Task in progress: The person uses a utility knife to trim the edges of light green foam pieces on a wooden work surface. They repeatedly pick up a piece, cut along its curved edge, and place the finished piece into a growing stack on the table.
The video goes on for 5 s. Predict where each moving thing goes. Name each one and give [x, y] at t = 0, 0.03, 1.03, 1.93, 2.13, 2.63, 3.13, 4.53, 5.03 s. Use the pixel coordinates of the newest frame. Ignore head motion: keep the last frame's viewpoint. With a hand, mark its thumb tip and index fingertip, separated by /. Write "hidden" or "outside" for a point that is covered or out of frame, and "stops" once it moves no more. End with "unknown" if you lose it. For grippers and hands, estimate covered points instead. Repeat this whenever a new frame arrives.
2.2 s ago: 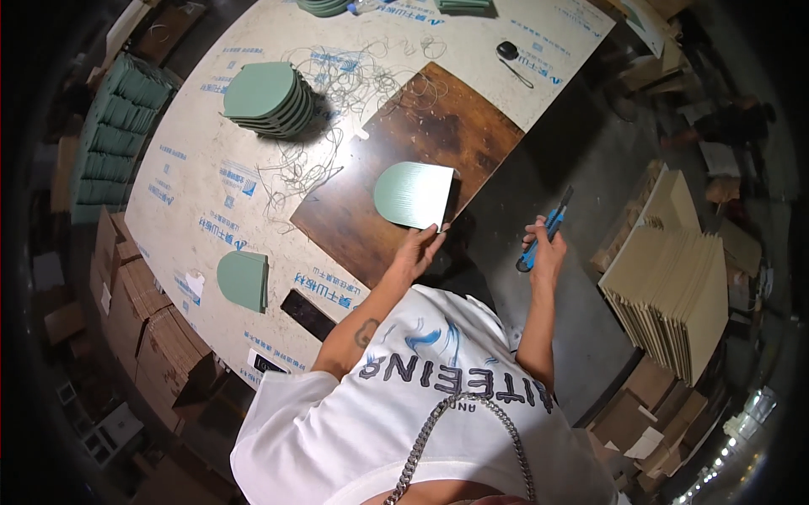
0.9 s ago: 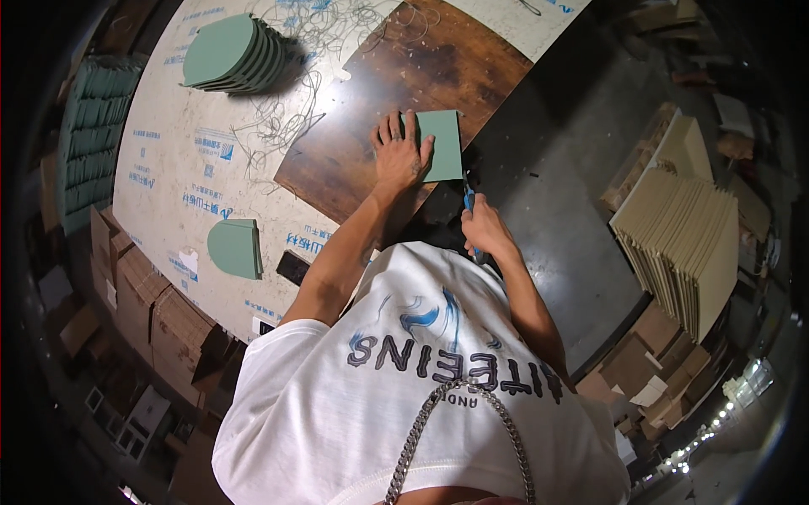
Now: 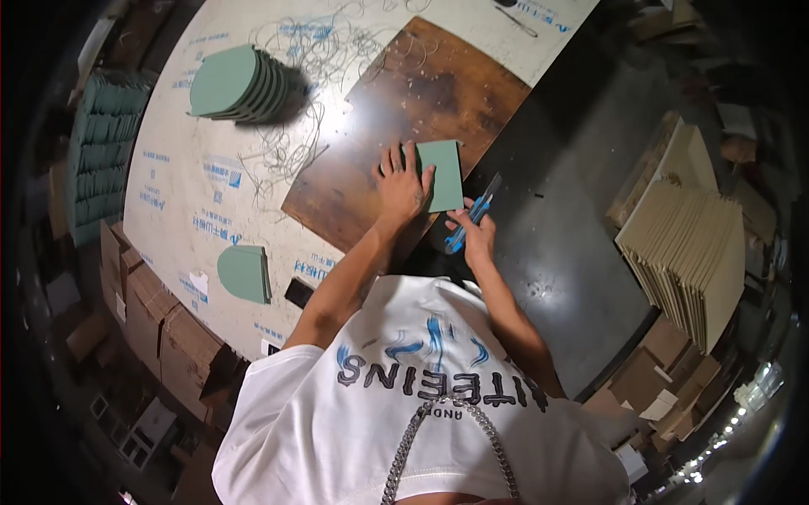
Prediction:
light green arch-shaped piece: [432, 174] [434, 172] [432, 175] [428, 178] [431, 178] [443, 188] [427, 116] [447, 138] [447, 139]
blue and black utility knife: [473, 217] [476, 213] [491, 233] [478, 238] [477, 241] [490, 193] [486, 147] [499, 200] [497, 200]
left hand: [430, 165]/[408, 143] [430, 164]/[407, 145] [431, 186]/[421, 164] [427, 166]/[409, 146] [433, 168]/[414, 147] [425, 162]/[405, 166] [389, 136]/[393, 115] [434, 109]/[416, 93] [432, 108]/[418, 96]
right hand: [463, 205]/[465, 199] [463, 205]/[466, 198] [484, 229]/[490, 222] [470, 237]/[476, 236] [471, 237]/[476, 234] [469, 183]/[472, 174] [471, 135]/[474, 126] [487, 202]/[502, 191] [485, 204]/[501, 193]

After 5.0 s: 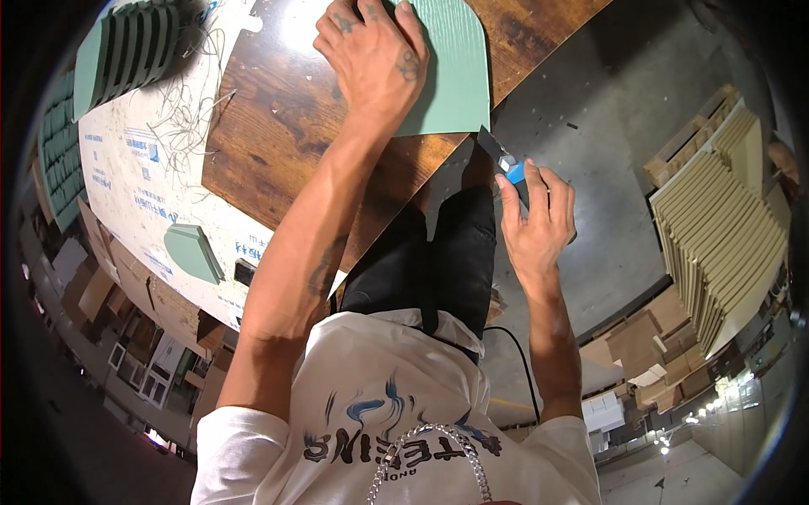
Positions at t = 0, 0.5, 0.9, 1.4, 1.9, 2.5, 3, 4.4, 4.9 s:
light green arch-shaped piece: [436, 66] [435, 71] [434, 71] [432, 64] [433, 58] [427, 55] [428, 51] [394, 52] [377, 49]
blue and black utility knife: [520, 177] [523, 166] [521, 124] [510, 40] [535, 69] [533, 36] outside outside [494, 7]
left hand: [407, 11]/outside [398, 14]/outside [397, 16]/outside [403, 17]/outside [407, 14]/outside [399, 34]/[359, 13] [397, 27]/[362, 3] [370, 40]/[330, 32] [349, 44]/[298, 66]
right hand: [499, 180]/[528, 165] [500, 169]/[530, 152] [500, 132]/[529, 110] [491, 48]/[511, 30] [519, 82]/[533, 53] [520, 56]/[521, 20] outside outside [500, 26]/outside

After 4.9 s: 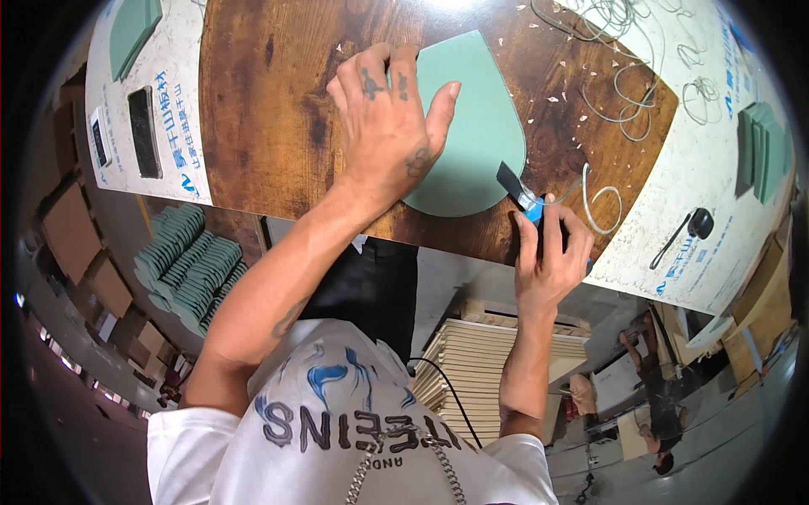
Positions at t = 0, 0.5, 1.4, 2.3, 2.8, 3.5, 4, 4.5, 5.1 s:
light green arch-shaped piece: [458, 133] [457, 126] [459, 131] [452, 114] [456, 117] [447, 112] [446, 122] [451, 120] [456, 118]
blue and black utility knife: [535, 210] [547, 181] [560, 218] [538, 274] [479, 241] [492, 204] [531, 160] [520, 193] [546, 124]
left hand: [454, 95]/[412, 49] [450, 96]/[418, 49] [475, 120]/[490, 65] [422, 60]/[412, 16] [473, 57]/[459, 6] [456, 51]/[458, 14] [491, 73]/[508, 45] [470, 64]/[466, 28] [467, 66]/[476, 31]
right hand: [518, 215]/[550, 196] [531, 188]/[559, 164] [553, 204]/[544, 206] [560, 280]/[558, 241] [462, 248]/[492, 231] [475, 214]/[506, 195] [515, 173]/[543, 151] [507, 199]/[535, 184] [535, 137]/[561, 116]

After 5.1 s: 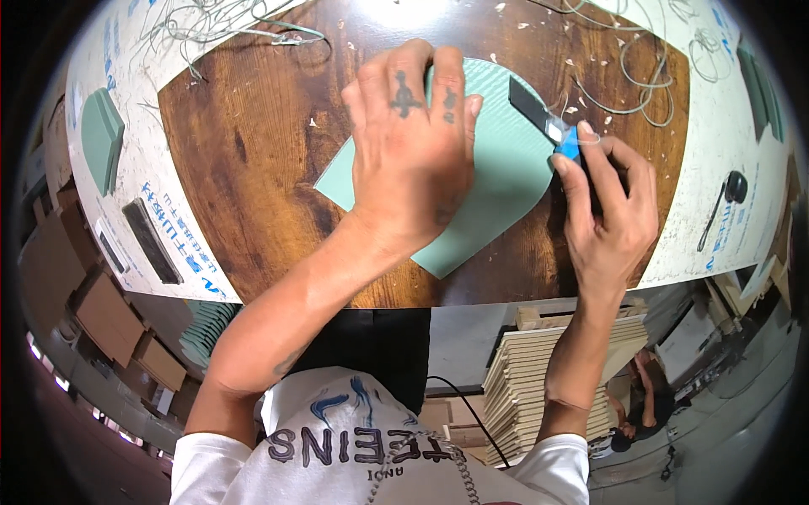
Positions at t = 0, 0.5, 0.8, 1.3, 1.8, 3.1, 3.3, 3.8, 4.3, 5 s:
light green arch-shaped piece: [470, 167] [478, 170] [474, 170] [468, 170] [471, 171] [471, 169] [471, 170] [445, 159] [424, 188] [426, 193]
blue and black utility knife: [569, 143] [559, 235] [560, 222] [576, 164] [573, 193] [571, 146] [570, 113] [618, 215] [615, 263] [580, 251]
left hand: [464, 100]/[462, 54] [488, 100]/[497, 58] [485, 96]/[492, 59] [479, 95]/[489, 63] [477, 96]/[482, 59] [484, 94]/[468, 59] [478, 100]/[476, 67] [510, 226]/[545, 169] [481, 250]/[517, 199] [477, 260]/[492, 204]
right hand: [560, 161]/[584, 130] [548, 248]/[573, 219] [546, 239]/[573, 207] [563, 176]/[584, 142] [572, 209]/[581, 172] [573, 164]/[579, 121] [575, 133]/[580, 93] [607, 226]/[632, 200] [609, 277]/[628, 253] [563, 268]/[595, 235]

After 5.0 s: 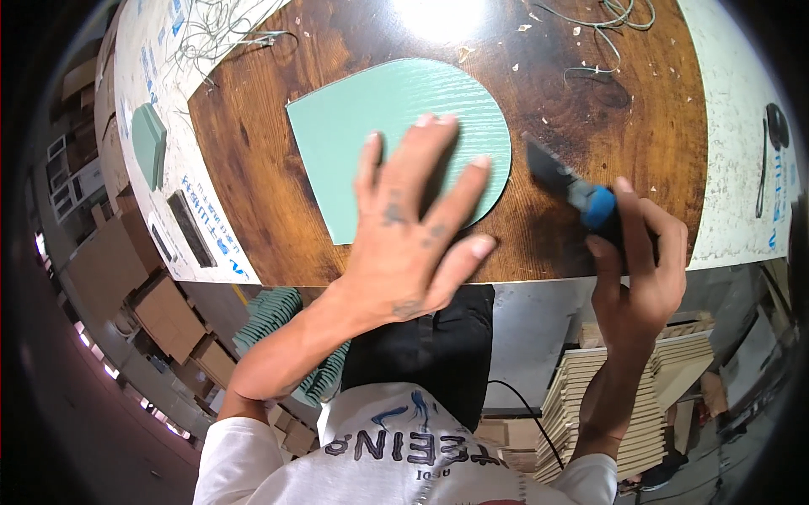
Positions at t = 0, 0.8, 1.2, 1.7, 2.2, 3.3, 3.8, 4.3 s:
light green arch-shaped piece: [392, 149] [410, 150] [413, 150] [409, 148] [410, 149] [416, 115] [394, 105] [421, 120]
blue and black utility knife: [598, 208] [559, 146] [544, 117] [556, 136] [534, 105] [555, 119] [526, 63] outside
left hand: [467, 225]/[467, 153] [348, 138]/[304, 108] [347, 139]/[305, 107] [346, 141]/[304, 106] [347, 143]/[306, 107] [367, 94]/[322, 69] [381, 91]/[339, 100] [402, 92]/[368, 91]
right hand: [582, 236]/[610, 182] [576, 168]/[570, 115] [570, 145]/[555, 90] [572, 164]/[563, 104] [558, 131]/[538, 71] [557, 151]/[560, 87] [535, 86]/[516, 30] outside

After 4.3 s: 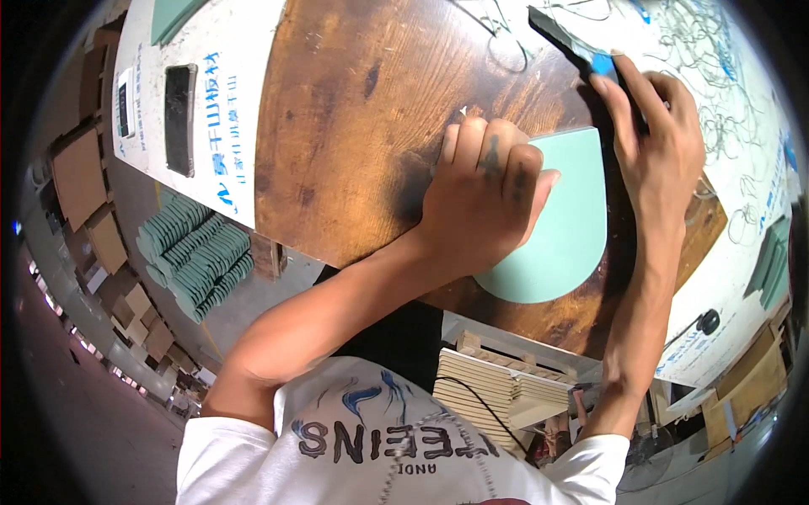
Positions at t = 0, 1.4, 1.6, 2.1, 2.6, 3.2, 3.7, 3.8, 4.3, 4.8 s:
light green arch-shaped piece: [546, 217] [558, 444] outside hidden hidden outside hidden hidden hidden hidden
blue and black utility knife: [602, 66] [616, 462] outside hidden hidden outside hidden hidden hidden outside
left hand: [541, 174]/[526, 158] [492, 468]/[469, 438] unknown
right hand: [596, 94]/[616, 66] [613, 453]/[624, 425] outside unknown

